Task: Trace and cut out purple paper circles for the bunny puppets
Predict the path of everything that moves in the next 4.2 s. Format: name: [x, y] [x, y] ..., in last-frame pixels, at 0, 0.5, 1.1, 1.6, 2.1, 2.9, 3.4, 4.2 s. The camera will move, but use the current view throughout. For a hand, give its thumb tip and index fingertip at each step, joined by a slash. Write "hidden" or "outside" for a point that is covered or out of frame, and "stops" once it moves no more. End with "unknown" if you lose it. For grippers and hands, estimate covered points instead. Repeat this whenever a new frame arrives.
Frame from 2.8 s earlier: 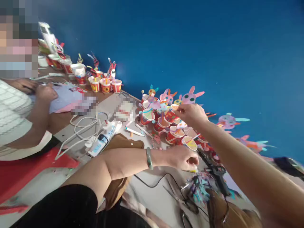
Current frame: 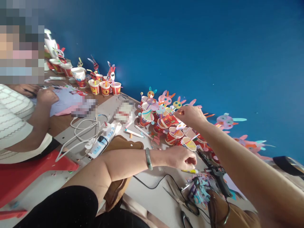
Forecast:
left hand: [194, 168]/[194, 166] [193, 168]/[192, 166] [193, 168]/[192, 166] [193, 169]/[192, 167] [194, 170]/[192, 166] [194, 171]/[191, 167] [194, 171]/[191, 167] [177, 148]/[179, 142]

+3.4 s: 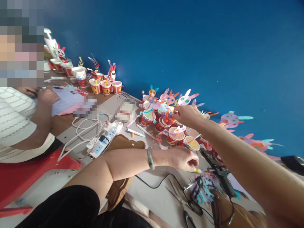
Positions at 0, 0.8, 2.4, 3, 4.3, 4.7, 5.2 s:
red paper cup with green-eyed bunny puppet: [171, 114] [174, 115] [174, 115] [175, 113] [181, 109] [182, 108] [184, 105]
left hand: [198, 171]/[194, 167] [180, 148]/[182, 141] [177, 142]/[183, 135] stops
right hand: [175, 113]/[175, 116] [176, 113]/[177, 115] [178, 111]/[178, 112] [179, 112]/[178, 113] [183, 107]/[183, 108] [185, 107]/[185, 108] [187, 104]/[186, 106]

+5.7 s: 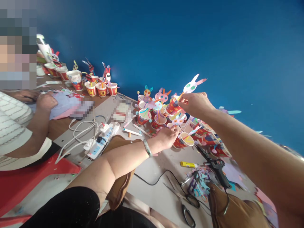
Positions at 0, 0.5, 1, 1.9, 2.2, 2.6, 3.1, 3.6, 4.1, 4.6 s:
red paper cup with green-eyed bunny puppet: [177, 103] [175, 100] [172, 99] [172, 103] stops
right hand: [180, 102]/[179, 104] [179, 99]/[178, 101] [174, 96]/[174, 100] [174, 101]/[174, 103] [173, 103]/[173, 104] [172, 103]/[173, 105] [172, 103]/[172, 104] [172, 102]/[173, 104] [171, 102]/[173, 101] [176, 97]/[181, 100]

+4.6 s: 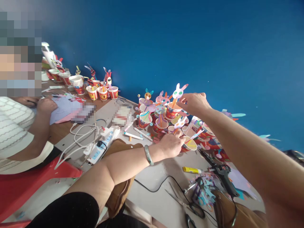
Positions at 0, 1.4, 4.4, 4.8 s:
left hand: [180, 144]/[182, 140] [184, 154]/[178, 153] [168, 227]/[180, 222] outside/[175, 224]
right hand: [176, 100]/[182, 103] [227, 198]/[219, 198] outside outside

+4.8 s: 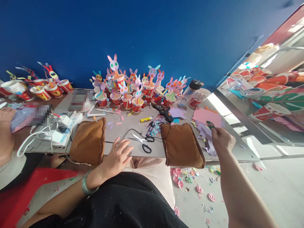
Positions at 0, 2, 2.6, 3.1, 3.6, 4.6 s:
small purple paper sheet: [178, 113] [191, 106] [180, 111] [126, 141] [131, 148] [131, 144]
left hand: [128, 154]/[133, 148] [136, 154]/[136, 150] [138, 156]/[139, 148] [120, 143]/[122, 141] [118, 148]/[119, 142] [126, 148]/[123, 138]
right hand: [207, 128]/[210, 126] [188, 110]/[191, 108] [177, 116]/[178, 116] [133, 153]/[133, 149] [145, 142]/[145, 141] [131, 161]/[129, 151]

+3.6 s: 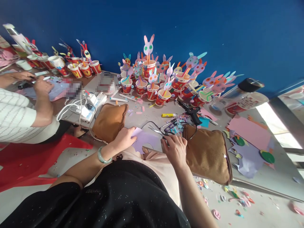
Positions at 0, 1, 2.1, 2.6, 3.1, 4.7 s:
left hand: [135, 136]/[136, 131] [143, 139]/[141, 128] [143, 154]/[146, 142] stops
right hand: [163, 138]/[164, 137] [146, 152]/[146, 143] [158, 142]/[157, 135] [170, 129]/[170, 126] [197, 124]/[201, 121] [205, 120]/[206, 120]

